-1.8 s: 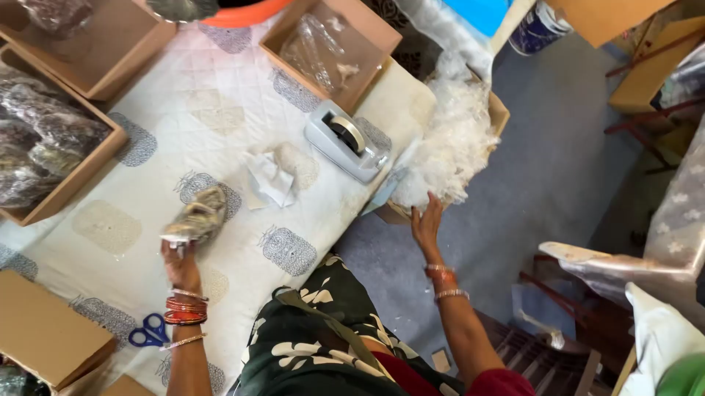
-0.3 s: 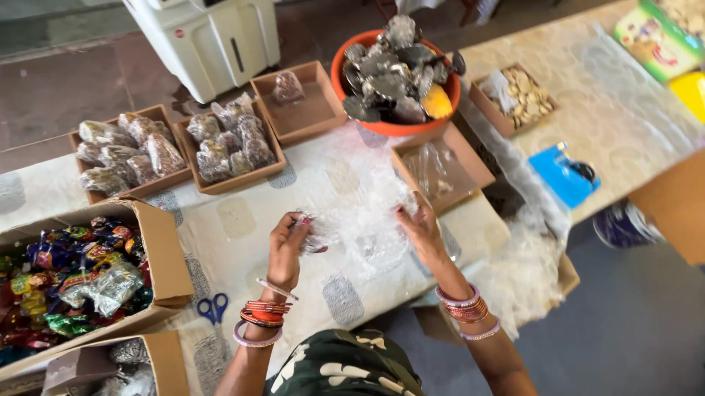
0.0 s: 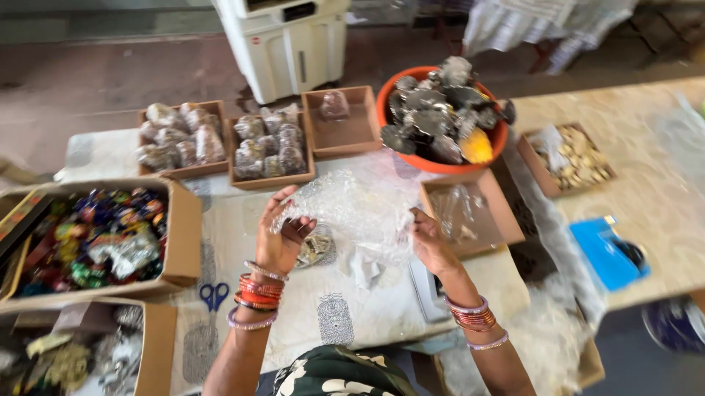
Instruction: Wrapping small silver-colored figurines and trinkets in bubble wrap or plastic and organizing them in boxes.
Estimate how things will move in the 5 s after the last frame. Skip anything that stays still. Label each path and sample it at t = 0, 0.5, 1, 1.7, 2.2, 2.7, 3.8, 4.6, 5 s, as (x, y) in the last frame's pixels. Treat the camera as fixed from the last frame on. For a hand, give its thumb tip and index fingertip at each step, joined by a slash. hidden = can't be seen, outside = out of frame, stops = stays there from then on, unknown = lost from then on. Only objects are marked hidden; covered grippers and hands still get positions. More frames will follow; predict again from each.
clear bubble wrap sheet: (352, 211) (345, 214) (283, 192) (284, 220) (300, 239) (311, 250) (303, 248) (295, 250) (295, 251)
left hand: (281, 202)/(288, 191) (281, 164)/(301, 158) (247, 177)/(257, 149) (247, 228)/(261, 209) (254, 242)/(264, 228) (254, 239)/(265, 236) (243, 245)/(230, 248) (304, 272)/(280, 249) (300, 271)/(284, 253)
right hand: (414, 233)/(405, 211) (404, 172)/(350, 179) (382, 176)/(364, 152) (322, 192)/(307, 185) (344, 192)/(333, 184) (352, 211)/(348, 211) (354, 203)/(361, 199) (316, 262)/(313, 226) (324, 258)/(311, 223)

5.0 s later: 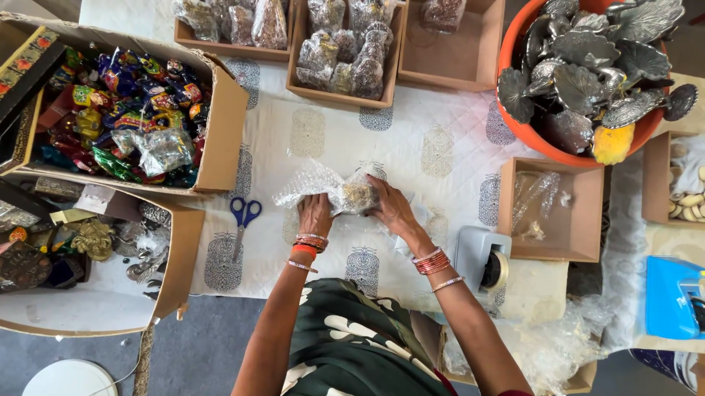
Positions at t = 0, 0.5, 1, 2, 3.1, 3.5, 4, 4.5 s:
silver seated figurine: (356, 195) (358, 209) (390, 225) (396, 236) (355, 221) (354, 230) (343, 250) (333, 256)
clear bubble wrap sheet: (336, 189) (345, 197) (373, 212) (403, 219) (342, 221) (345, 234) (342, 248) (337, 249)
left hand: (338, 214)/(325, 191) (338, 229)/(328, 197) (305, 268)/(305, 215) (342, 250)/(334, 245) (363, 276)/(344, 214) (355, 282)/(354, 225) (331, 295)/(357, 247) (320, 267)/(357, 261)
right hand: (369, 214)/(369, 175) (367, 243)/(382, 194) (391, 272)/(417, 224) (390, 292)/(435, 244) (363, 314)/(415, 270) (401, 287)/(418, 280) (381, 316)/(378, 329) (385, 367)/(451, 363)

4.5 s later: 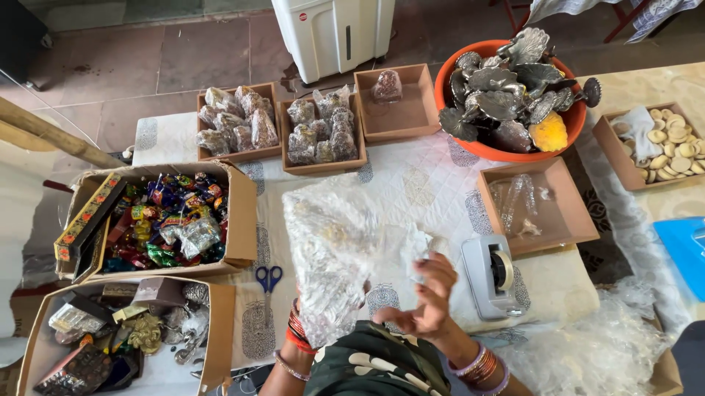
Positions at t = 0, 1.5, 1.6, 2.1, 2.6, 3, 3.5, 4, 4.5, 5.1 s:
silver seated figurine: (329, 264) (343, 260) (342, 261) (351, 257) (362, 244) (365, 267) (353, 266) (351, 266) (357, 258) (359, 257)
clear bubble wrap sheet: (329, 253) (298, 241) (301, 245) (313, 246) (342, 226) (351, 252) (343, 248) (344, 248) (358, 248) (357, 252)
left hand: (317, 269)/(350, 263) (339, 268)/(364, 262) (339, 273)/(363, 266) (330, 277)/(349, 271) (341, 250)/(361, 246) (353, 275)/(368, 275) (309, 256)/(316, 258) (313, 243)/(313, 240) (353, 281)/(359, 265) (356, 297)/(363, 280)
right hand: (376, 318)/(416, 282) (362, 307)/(380, 271) (366, 302)/(381, 274) (363, 292)/(374, 274) (368, 277)/(365, 265) (375, 289)/(369, 277) (365, 296)/(355, 291) (366, 296)/(353, 288) (370, 296)/(357, 286) (375, 287)/(369, 267)

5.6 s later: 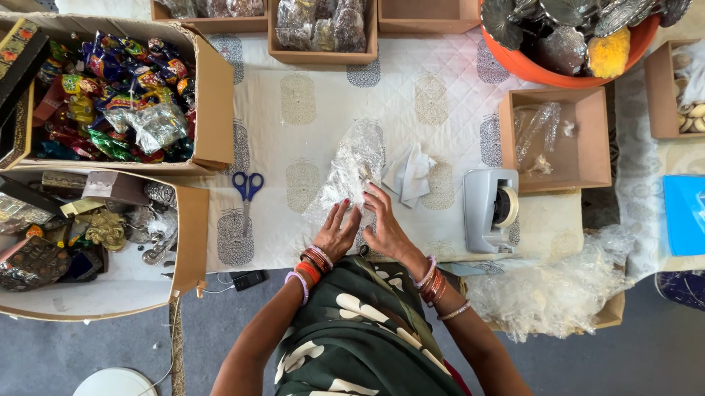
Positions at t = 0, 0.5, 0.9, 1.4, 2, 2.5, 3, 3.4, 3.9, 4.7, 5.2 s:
silver seated figurine: (351, 181) (352, 179) (353, 179) (353, 178) (350, 166) (347, 173) (340, 180) (341, 179) (341, 180) (346, 176) (340, 180)
clear bubble wrap sheet: (351, 174) (352, 175) (353, 172) (352, 171) (349, 162) (346, 167) (338, 179) (340, 177) (340, 179) (344, 176) (337, 179)
left hand: (349, 230)/(358, 212) (350, 226)/(358, 208) (360, 228)/(359, 209) (349, 212)/(356, 202) (348, 206)/(359, 189) (348, 209)/(359, 192) (348, 210)/(353, 199) (348, 208)/(344, 189) (355, 212)/(349, 190) (356, 210)/(352, 191) (357, 212)/(353, 195)
right hand: (366, 225)/(365, 192) (380, 202)/(380, 203) (374, 209)/(378, 204) (360, 211)/(372, 208) (355, 113)/(374, 108) (350, 125)/(349, 117) (363, 183)/(344, 177) (351, 198)/(341, 185) (368, 172)/(373, 153) (370, 169)/(375, 149) (360, 175)/(355, 170)

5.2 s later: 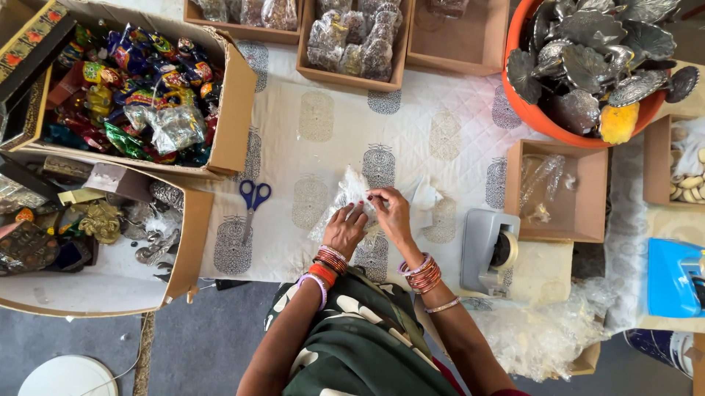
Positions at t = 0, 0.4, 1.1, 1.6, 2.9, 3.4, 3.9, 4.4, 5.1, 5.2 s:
clear bubble wrap sheet: (349, 198) (348, 198) (348, 204) (351, 205) (356, 201) (357, 197) (361, 203) (359, 209) (356, 211) (353, 212)
left hand: (364, 233)/(363, 216) (365, 232)/(362, 213) (334, 204)/(330, 200) (353, 201)/(341, 212) (352, 197)/(342, 191) (351, 203)/(340, 190) (357, 212)/(347, 190) (352, 217)/(351, 207) (351, 222)/(350, 212) (350, 222)/(353, 216)
right hand: (373, 197)/(369, 192) (364, 204)/(358, 197) (340, 234)/(353, 198) (346, 249)/(355, 207) (363, 198)/(377, 177) (356, 203)/(369, 195) (361, 207)/(374, 204) (363, 210)/(362, 203) (363, 209)/(354, 199) (362, 204)/(353, 196)

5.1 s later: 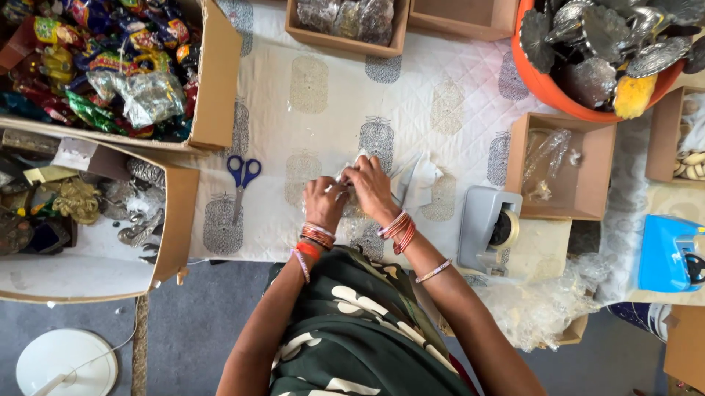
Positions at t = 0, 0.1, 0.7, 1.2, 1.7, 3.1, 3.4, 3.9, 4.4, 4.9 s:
clear bubble wrap sheet: (349, 187) (346, 188) (353, 187) (360, 181) (360, 184) (351, 170) (355, 169) (346, 171) (349, 172) (355, 175)
left hand: (344, 199)/(343, 188) (343, 198)/(346, 192) (342, 208)/(351, 192) (362, 216)/(351, 189) (362, 210)/(359, 181) (343, 198)/(348, 186) (347, 176)/(340, 176) (334, 173)/(330, 173) (335, 172)/(328, 175) (337, 174)/(320, 167)
right hand: (356, 184)/(347, 175) (355, 179)/(346, 171) (500, 217)/(501, 210) (511, 259)/(514, 252) (496, 242)/(502, 235) (353, 181)/(346, 173) (358, 197)/(347, 181) (351, 201)/(341, 178) (349, 200)/(340, 180) (356, 217)/(341, 197)

